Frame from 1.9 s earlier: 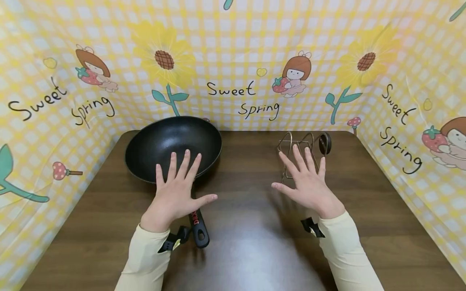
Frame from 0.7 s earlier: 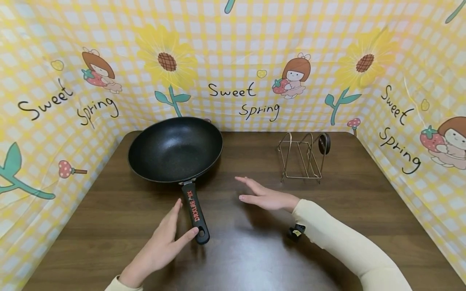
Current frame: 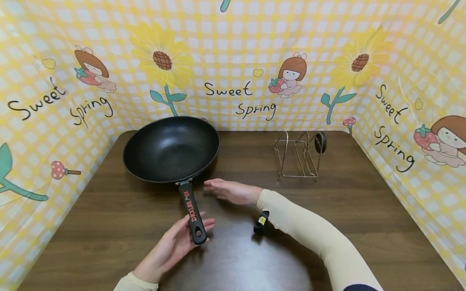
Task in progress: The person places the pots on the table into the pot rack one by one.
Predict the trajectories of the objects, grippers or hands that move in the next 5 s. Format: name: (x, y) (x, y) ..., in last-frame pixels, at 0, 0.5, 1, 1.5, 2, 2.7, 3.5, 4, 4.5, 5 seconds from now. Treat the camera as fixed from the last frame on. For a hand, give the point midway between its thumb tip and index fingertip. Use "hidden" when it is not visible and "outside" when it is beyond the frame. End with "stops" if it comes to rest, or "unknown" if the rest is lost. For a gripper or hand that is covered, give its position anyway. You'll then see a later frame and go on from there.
black wok with handle: (172, 152) (172, 152) (172, 152) (172, 153) (177, 148) (181, 133) (201, 123) (219, 115) (232, 120) (246, 114)
left hand: (191, 212) (196, 208) (188, 215) (187, 217) (197, 221) (213, 227) (223, 235) (233, 240) (240, 244) (247, 244)
right hand: (201, 183) (183, 187) (174, 188) (174, 193) (180, 192) (189, 191) (204, 199) (216, 199) (224, 203) (233, 200)

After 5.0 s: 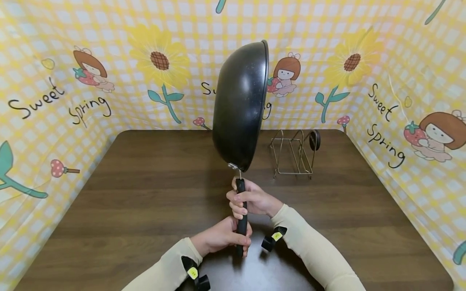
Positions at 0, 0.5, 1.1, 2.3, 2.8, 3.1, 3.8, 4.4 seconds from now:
black wok with handle: (241, 112) (251, 104) (263, 95) (301, 89) (310, 92) (309, 98) (320, 105) (320, 116)
left hand: (242, 237) (251, 230) (265, 222) (288, 218) (293, 216) (294, 218) (298, 221) (298, 226)
right hand: (229, 195) (236, 186) (250, 178) (276, 172) (282, 170) (283, 172) (288, 174) (288, 181)

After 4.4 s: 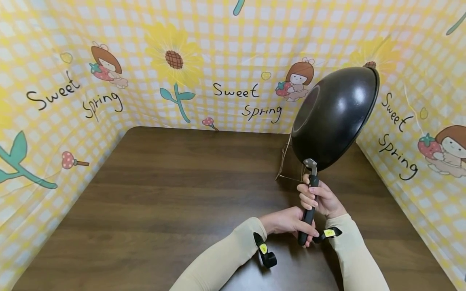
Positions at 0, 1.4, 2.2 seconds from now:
black wok with handle: (333, 122) (325, 133) (325, 138)
right hand: (298, 186) (292, 191) (291, 198)

